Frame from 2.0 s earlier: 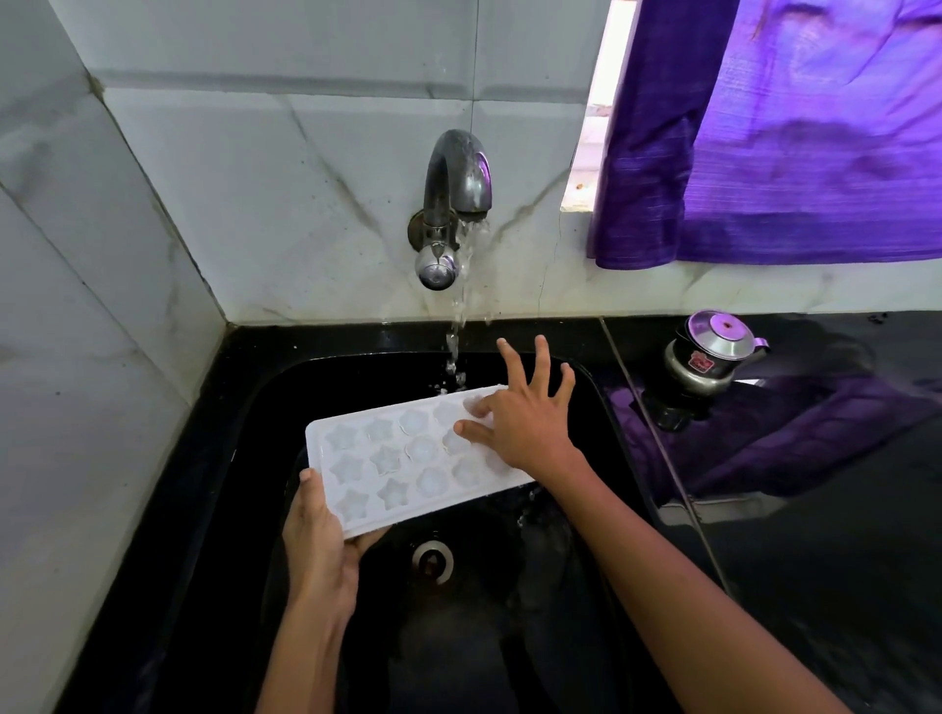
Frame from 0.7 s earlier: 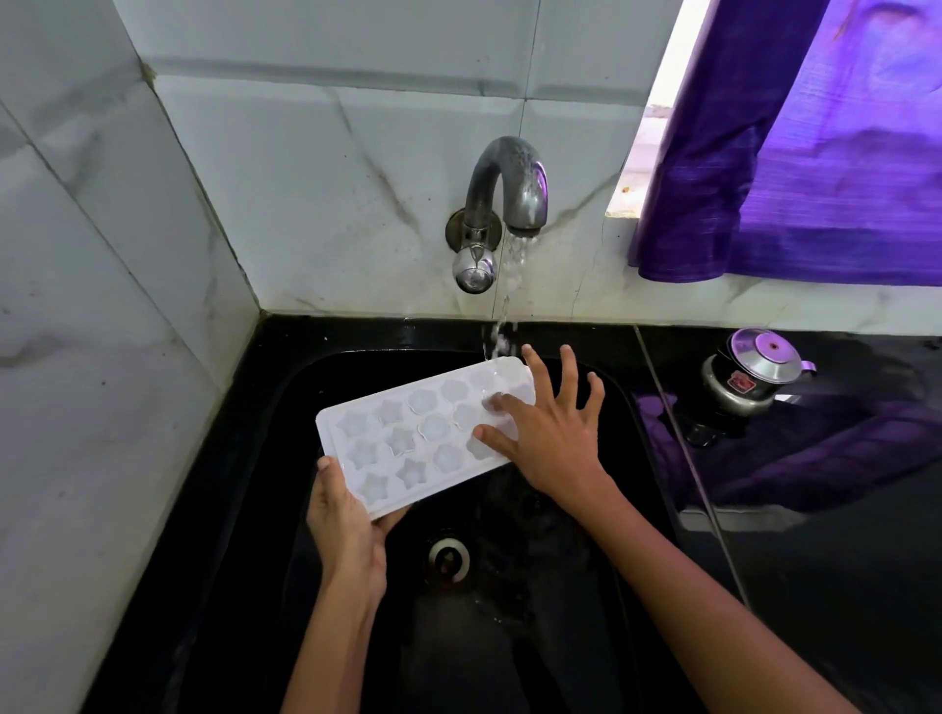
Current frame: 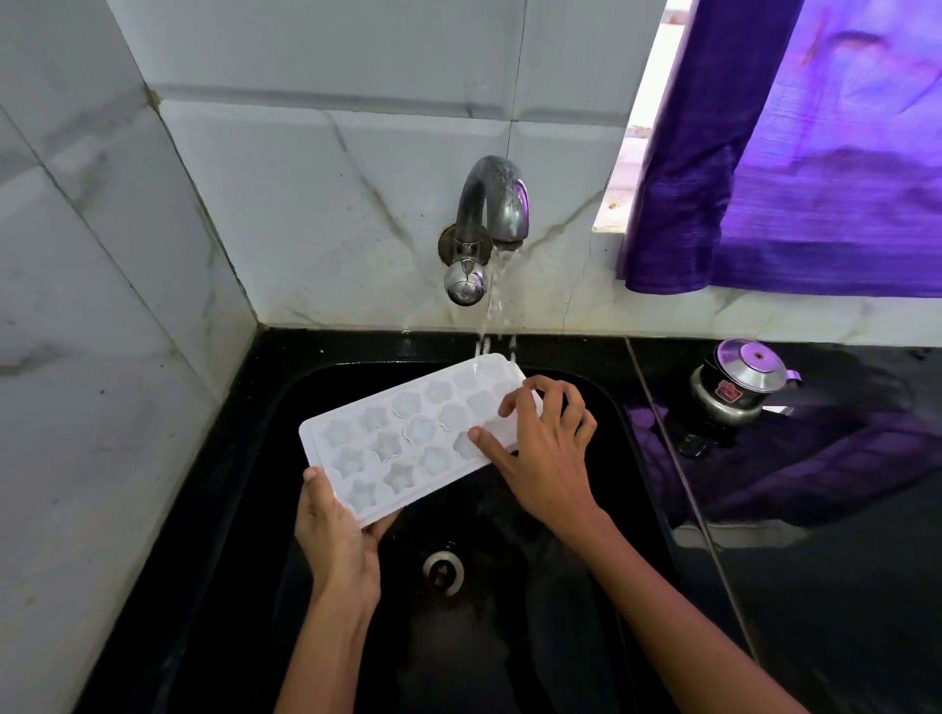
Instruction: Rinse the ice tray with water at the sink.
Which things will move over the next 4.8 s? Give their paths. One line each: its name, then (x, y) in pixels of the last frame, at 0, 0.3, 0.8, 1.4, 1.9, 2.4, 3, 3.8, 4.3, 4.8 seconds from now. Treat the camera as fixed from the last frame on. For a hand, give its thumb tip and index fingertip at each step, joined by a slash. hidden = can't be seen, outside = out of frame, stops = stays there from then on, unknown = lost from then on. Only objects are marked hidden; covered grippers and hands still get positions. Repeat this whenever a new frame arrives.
white ice tray: (430, 437) (418, 442) (426, 444) (440, 454) (475, 452) (466, 454) (467, 453) (461, 446) (464, 445) (439, 427)
left hand: (313, 461)/(342, 445) (305, 469)/(335, 450) (311, 471)/(341, 456) (328, 473)/(357, 462) (359, 460)/(390, 450) (347, 462)/(376, 450) (347, 462)/(376, 452) (353, 467)/(375, 452) (356, 468)/(379, 452) (345, 462)/(363, 445)
right hand: (473, 428)/(500, 412) (475, 454)/(476, 430) (482, 466)/(501, 442) (488, 474)/(497, 452) (487, 448)/(501, 424) (466, 424)/(467, 410) (468, 425)/(477, 415) (465, 447)/(478, 433) (468, 441)/(472, 431) (462, 451)/(467, 429)

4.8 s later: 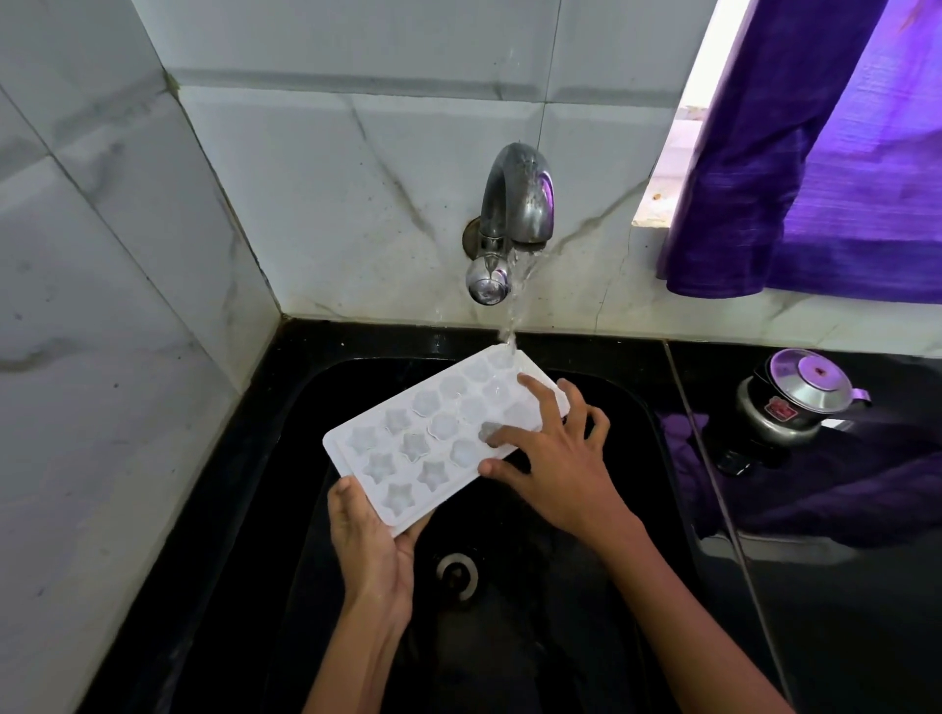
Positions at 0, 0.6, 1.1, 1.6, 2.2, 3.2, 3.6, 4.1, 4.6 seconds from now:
white ice tray: (453, 434) (466, 428) (528, 453) (515, 457) (504, 461) (512, 445) (505, 447) (503, 450) (529, 452)
left hand: (354, 466)/(374, 448) (361, 458)/(390, 437) (404, 448)/(437, 441) (390, 450)/(422, 443) (386, 455)/(416, 449) (399, 441)/(426, 434) (389, 453)/(417, 444) (386, 455)/(416, 449) (410, 447)/(439, 443)
right hand: (476, 463)/(484, 438) (485, 467)/(496, 436) (494, 437)/(503, 424) (476, 433)/(479, 420) (474, 453)/(491, 429) (485, 461)/(486, 446) (475, 507)/(486, 471) (485, 515)/(493, 486) (483, 512)/(515, 493)

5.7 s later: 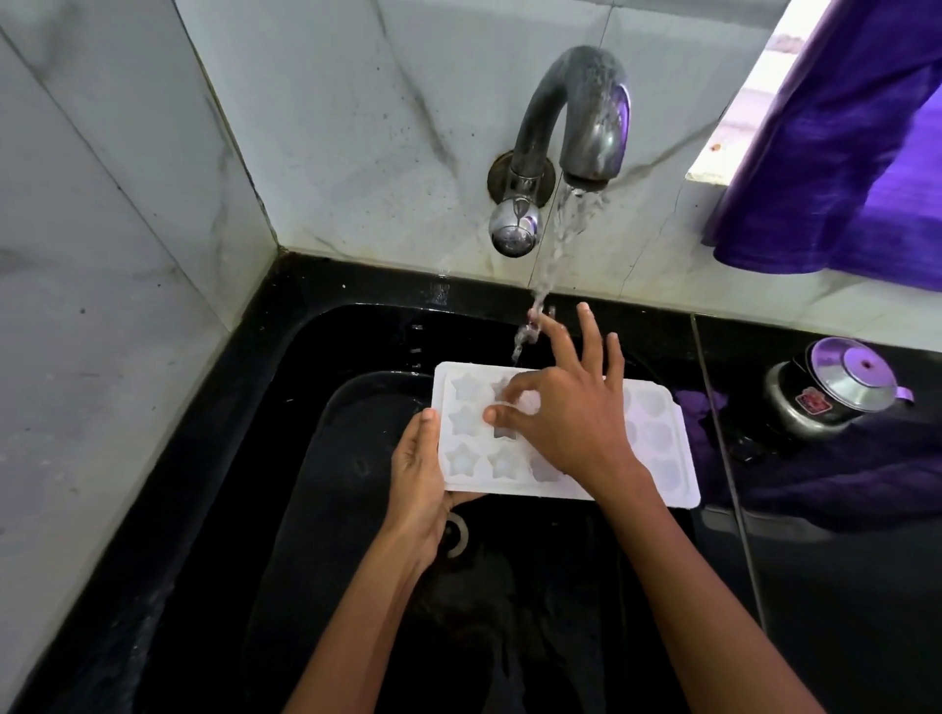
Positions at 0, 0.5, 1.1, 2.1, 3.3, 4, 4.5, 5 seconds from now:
white ice tray: (562, 436) (554, 420) (557, 425) (554, 414) (549, 415) (594, 438) (594, 427) (582, 426)
left hand: (434, 408)/(461, 404) (425, 402)/(459, 401) (437, 401)/(464, 398) (433, 394)/(457, 394) (427, 393)/(453, 394) (465, 400)/(495, 403) (464, 398)/(494, 399) (456, 399)/(490, 401)
right hand: (478, 409)/(497, 396) (481, 416)/(506, 407) (485, 436)/(493, 413) (491, 432)/(510, 434) (475, 462)/(492, 446) (476, 402)/(493, 380) (469, 393)/(484, 382) (461, 396)/(480, 387)

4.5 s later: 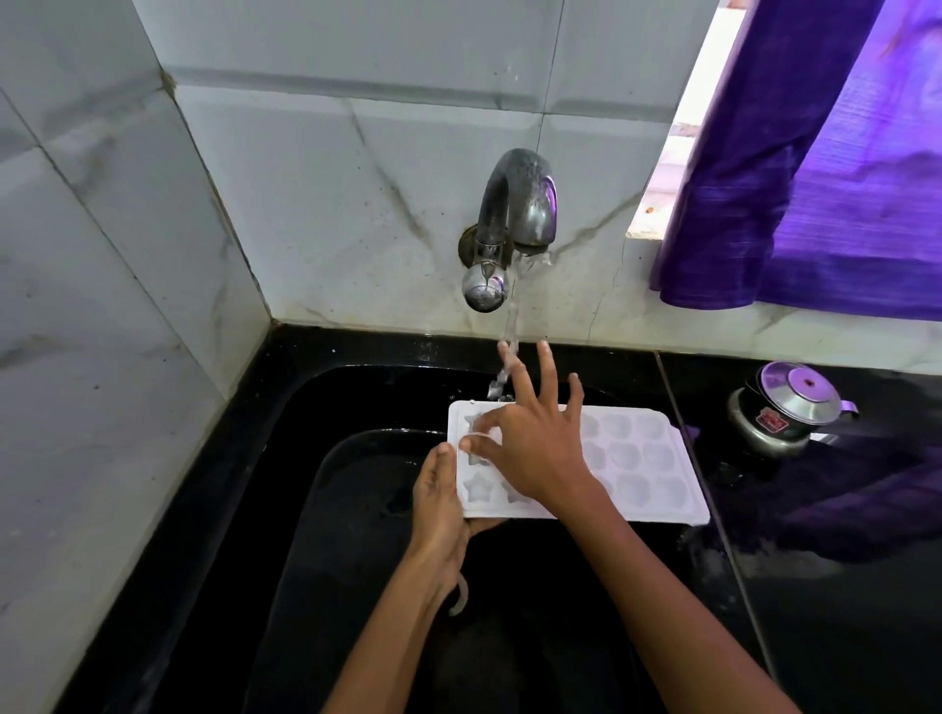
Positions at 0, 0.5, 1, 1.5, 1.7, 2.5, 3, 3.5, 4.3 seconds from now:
white ice tray: (574, 461) (563, 461) (554, 452) (565, 460) (566, 458) (541, 427) (543, 438) (540, 433) (474, 440)
left hand: (451, 444)/(479, 443) (443, 446)/(475, 445) (435, 434)/(462, 433) (447, 440)/(478, 443) (445, 438)/(476, 440) (431, 419)/(457, 423) (430, 428)/(454, 431) (425, 425)/(453, 428) (348, 432)/(377, 428)
right hand: (455, 438)/(469, 428) (448, 442)/(465, 433) (443, 469)/(450, 442) (454, 475)/(465, 454) (454, 471)/(470, 446) (450, 477)/(449, 454) (451, 488)/(445, 465) (452, 484)/(452, 462) (516, 426)/(512, 429)

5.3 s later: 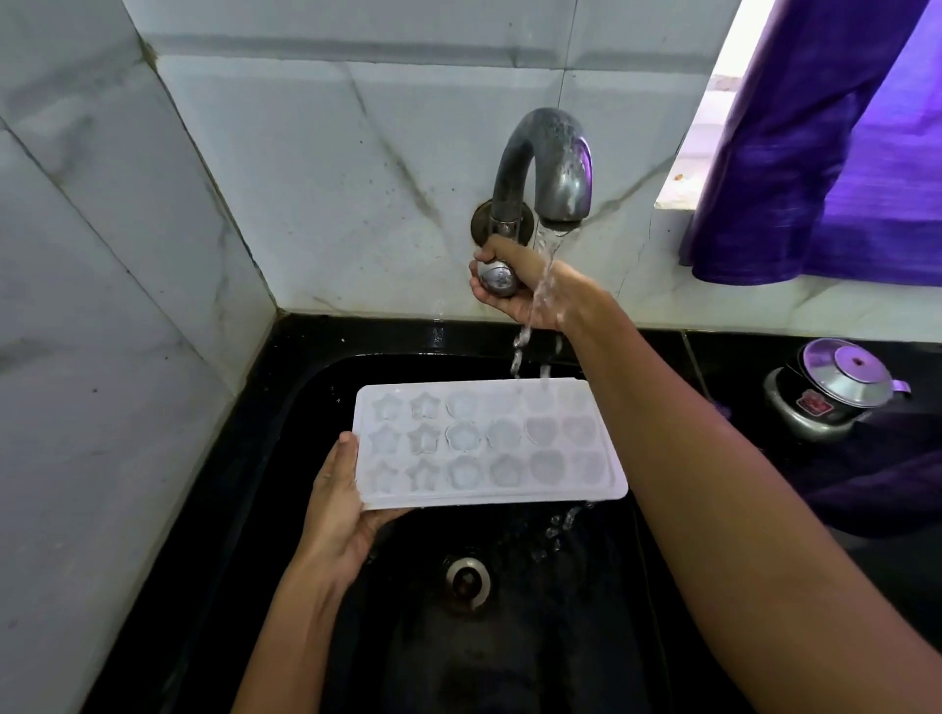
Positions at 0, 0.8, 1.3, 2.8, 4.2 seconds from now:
white ice tray: (487, 440) (490, 448) (488, 480) (491, 615) (502, 686)
left hand: (351, 427)/(386, 425) (360, 433)/(394, 430) (344, 467)/(383, 461) (354, 605)/(381, 611) outside/(331, 654)
right hand: (471, 258)/(474, 259) (497, 241)/(441, 296) (537, 385)/(524, 387) (624, 637)/(607, 623) (684, 710)/(671, 684)

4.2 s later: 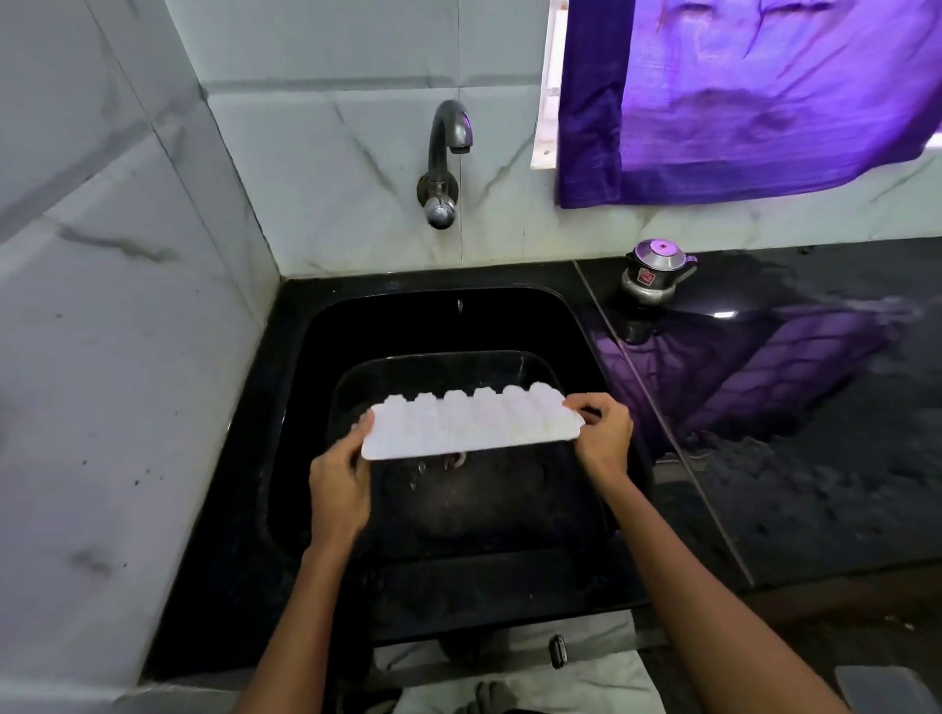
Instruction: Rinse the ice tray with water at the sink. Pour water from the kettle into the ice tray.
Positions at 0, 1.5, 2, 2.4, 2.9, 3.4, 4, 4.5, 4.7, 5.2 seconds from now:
white ice tray: (471, 423) (472, 408) (662, 319) (761, 398) (765, 411) stops
small steel kettle with lid: (653, 271) (653, 271) (653, 271) (653, 271) (653, 271) (653, 271) (653, 271) (654, 270) (659, 270) (745, 274)
left hand: (371, 443)/(369, 410) (366, 439)/(367, 412) (543, 327)/(519, 325) (670, 408)/(667, 403) (685, 418)/(678, 412) (658, 372)/(658, 373) (675, 271)/(632, 259) (673, 273)/(637, 269) (677, 273)/(642, 265) (766, 278)/(719, 266)
right hand: (576, 424)/(564, 405) (582, 400)/(566, 383) (787, 325)/(798, 308) (856, 384)/(840, 380) (850, 404)/(837, 399) (863, 345)/(856, 345) (725, 251)/(719, 245) (679, 265)/(682, 274) (682, 265)/(689, 273) (787, 264)/(774, 285)

